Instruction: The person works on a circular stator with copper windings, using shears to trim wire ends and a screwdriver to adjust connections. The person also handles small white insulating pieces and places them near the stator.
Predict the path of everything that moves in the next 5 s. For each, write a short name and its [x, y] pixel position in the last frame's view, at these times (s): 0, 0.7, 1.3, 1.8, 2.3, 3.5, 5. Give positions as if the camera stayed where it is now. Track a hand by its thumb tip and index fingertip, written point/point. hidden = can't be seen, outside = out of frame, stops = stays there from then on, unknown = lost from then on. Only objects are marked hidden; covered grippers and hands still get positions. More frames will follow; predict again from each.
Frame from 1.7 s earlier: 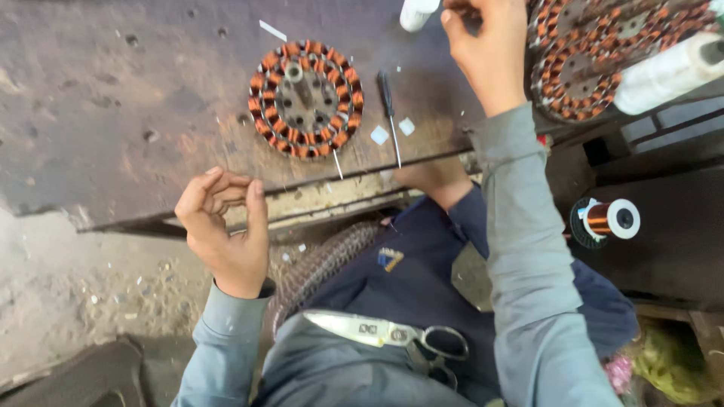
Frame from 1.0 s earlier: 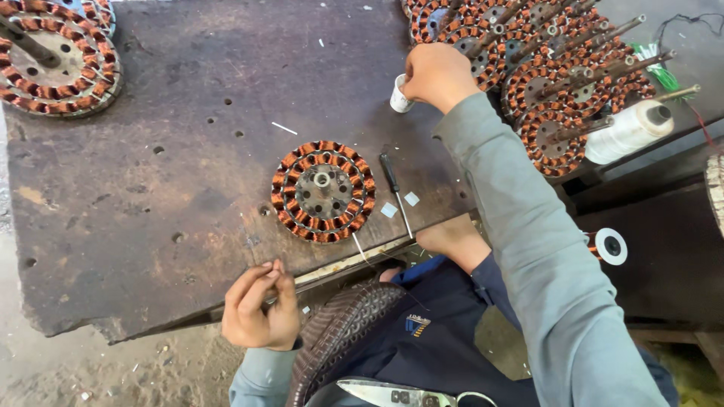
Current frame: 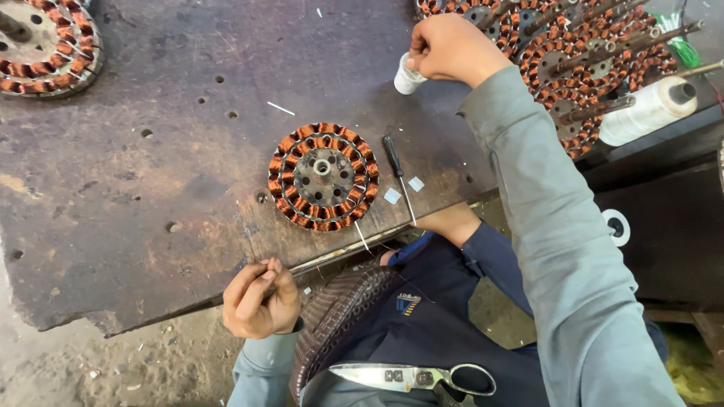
thin white insulating sleeve: hidden [443, 64] [538, 219] [531, 242] [521, 255] [508, 244] [466, 256]
left hand: [280, 260]/[263, 277] [283, 256]/[269, 269] [380, 233]/[369, 201] [397, 221]/[396, 187] [481, 255]/[496, 229] [483, 265]/[487, 248] [451, 263]/[447, 253]
right hand: [413, 62]/[419, 52] [446, 79]/[447, 66] [529, 220]/[538, 214] [520, 244]/[527, 235] [514, 254]/[534, 242] [512, 240]/[520, 234] [470, 245]/[479, 240]

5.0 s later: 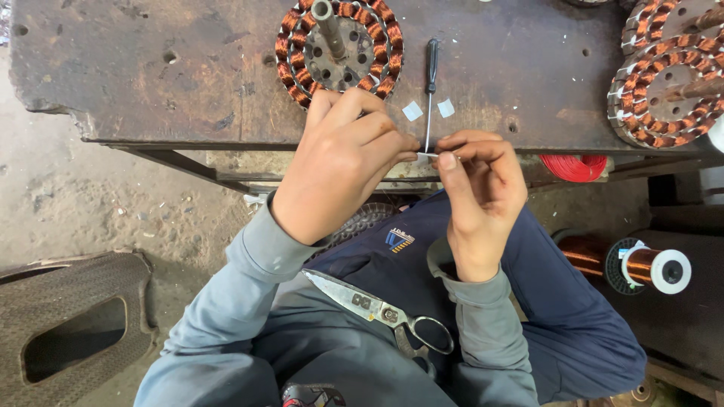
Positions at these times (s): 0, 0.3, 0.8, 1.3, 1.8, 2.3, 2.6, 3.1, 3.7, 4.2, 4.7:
circular stator with copper windings: [339, 49] [339, 49] [339, 49] [341, 53] [341, 53] [354, 50] [348, 54] [334, 57] stops
thin white insulating sleeve: [428, 156] [412, 151] [375, 143] [345, 136] [348, 131] [357, 138] [352, 136] [342, 131] stops
black-handled screwdriver: [430, 94] [430, 94] [430, 94] [430, 94] [430, 94] [430, 94] [421, 90] [414, 87] stops
small white insulating paper square: [446, 109] [446, 109] [446, 109] [446, 109] [446, 109] [446, 109] [439, 96] [424, 133] [402, 184] [401, 151] [379, 125]
small white insulating paper square: [412, 111] [412, 111] [412, 111] [412, 111] [412, 111] [412, 111] [399, 106] [388, 97] [388, 97] hidden hidden
left hand: [409, 161]/[407, 144] [406, 161]/[414, 135] [375, 146]/[377, 107] [367, 127]/[359, 105] [375, 116]/[362, 103] [378, 121]/[369, 109] [371, 128]/[367, 109] [418, 196]/[420, 167] [380, 192]/[376, 177] [368, 186]/[368, 182] [389, 195]/[392, 191]
right hand: [445, 159]/[458, 156] [431, 156]/[443, 155] [425, 175]/[428, 176] [449, 168]/[442, 171] [454, 171]/[448, 176] [454, 118]/[458, 92] [452, 109]/[459, 100] [437, 196]/[437, 181] [401, 194]/[404, 181] [400, 160]/[409, 156] [376, 135]/[385, 129]

